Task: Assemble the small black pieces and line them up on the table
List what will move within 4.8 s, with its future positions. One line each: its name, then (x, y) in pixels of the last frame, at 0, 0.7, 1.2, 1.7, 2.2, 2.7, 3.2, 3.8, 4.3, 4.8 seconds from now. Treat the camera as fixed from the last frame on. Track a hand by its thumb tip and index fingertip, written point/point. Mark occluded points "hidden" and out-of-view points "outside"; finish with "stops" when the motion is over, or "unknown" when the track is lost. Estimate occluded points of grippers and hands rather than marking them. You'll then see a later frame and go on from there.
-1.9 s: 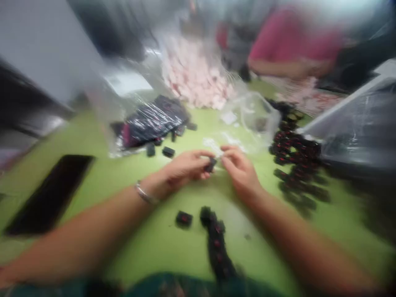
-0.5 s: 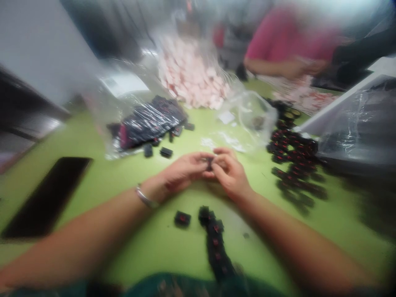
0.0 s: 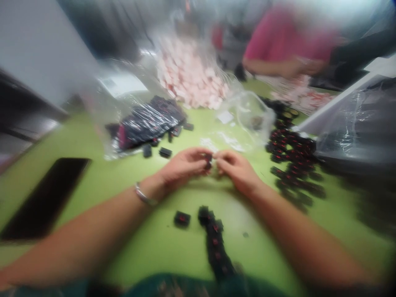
small black plastic piece: (209, 162) (201, 153) (208, 162) (208, 162) (209, 161) (208, 165) stops
left hand: (208, 163)/(211, 153) (203, 151)/(202, 144) (211, 163)/(213, 156) (211, 164)/(214, 155) (211, 162)/(213, 152) (211, 168)/(211, 159) (213, 166)/(214, 159) (213, 165)/(212, 159) (212, 170)/(213, 163) (213, 167)/(213, 160)

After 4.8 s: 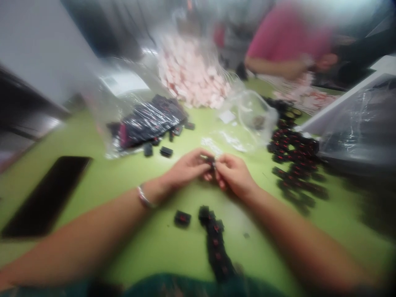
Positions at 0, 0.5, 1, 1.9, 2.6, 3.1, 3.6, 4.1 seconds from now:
small black plastic piece: (211, 164) (214, 174) (207, 200) stops
small black plastic piece: (166, 152) (166, 152) (178, 155) (203, 161) (201, 158) (209, 162) (210, 163) (212, 166)
left hand: (214, 166)/(214, 160) (215, 180)/(217, 174) (181, 155)/(176, 154) (208, 168)/(212, 150) (207, 162)/(207, 143) (209, 163)/(215, 154) (211, 165)/(217, 155) (210, 169)/(218, 159)

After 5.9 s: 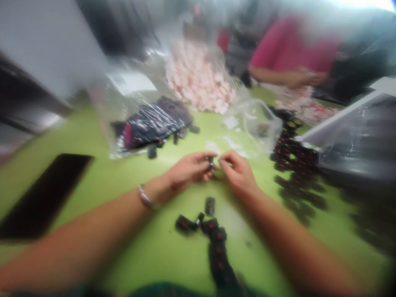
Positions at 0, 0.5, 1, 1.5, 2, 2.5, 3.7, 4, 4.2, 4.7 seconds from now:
right hand: (220, 162)/(220, 165) (215, 162)/(215, 166) (214, 163)/(219, 162) (214, 161)/(216, 170) (212, 167)/(219, 171) stops

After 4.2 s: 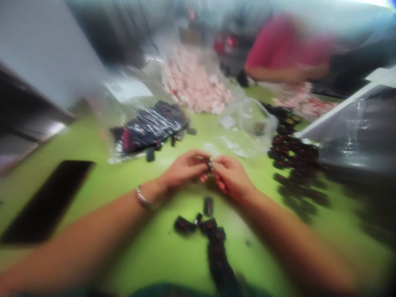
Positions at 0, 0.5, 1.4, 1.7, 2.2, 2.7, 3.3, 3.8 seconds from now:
row of black plastic pieces with red dots: (217, 249) (217, 249) (228, 225) (264, 182) hidden hidden hidden hidden
clear plastic bag of black pieces: (141, 118) (141, 118) (141, 118) (141, 118) (141, 118) (136, 121) (131, 123) (129, 125)
left hand: (210, 168)/(210, 159) (210, 169)/(210, 160) (207, 180)/(214, 172) (208, 175)/(211, 172) (192, 150)/(197, 145) unknown
right hand: (211, 163)/(214, 169) (211, 165)/(214, 169) (186, 230)/(184, 202) (254, 194)/(248, 182) (223, 281)/(206, 274) (244, 210)/(232, 203) (210, 166)/(206, 164) (192, 153)/(193, 151)

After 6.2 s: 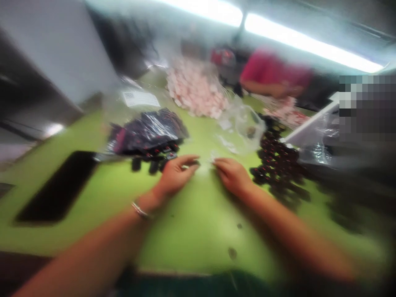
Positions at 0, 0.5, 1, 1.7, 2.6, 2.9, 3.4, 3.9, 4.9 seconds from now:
small black plastic piece: (192, 164) (193, 164) (198, 166) (202, 171) (204, 174) (205, 175) (200, 169) (199, 169) (206, 174)
left hand: (200, 166)/(199, 158) (200, 165)/(201, 160) (201, 167)/(203, 161) (204, 172)/(204, 166) (205, 173)/(205, 167) (206, 178)/(205, 172) (204, 167)/(201, 164) (203, 167)/(200, 163) (206, 177)/(204, 169)
right hand: (218, 167)/(211, 164) (211, 124)/(211, 118) unknown

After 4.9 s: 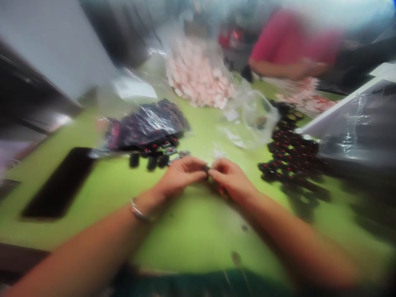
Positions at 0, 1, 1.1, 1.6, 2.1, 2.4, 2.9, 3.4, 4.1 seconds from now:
small black plastic piece: (207, 172) (207, 169) (207, 169) (209, 173) (208, 170) (210, 174) (208, 172) (208, 175) (217, 208)
left hand: (207, 175)/(205, 166) (210, 171)/(209, 163) (210, 171)/(209, 162) (211, 176)/(211, 168) (209, 173)/(207, 164) (212, 177)/(210, 170) (210, 175)/(207, 168) (213, 183)/(212, 174) (194, 161)/(201, 156)
right hand: (207, 171)/(214, 174) (210, 170)/(213, 174) (209, 168)/(213, 174) (212, 173)/(215, 176) (210, 169)/(214, 174) (213, 174)/(216, 176) (210, 172)/(214, 176) (209, 172)/(215, 181) (237, 154)/(233, 156)

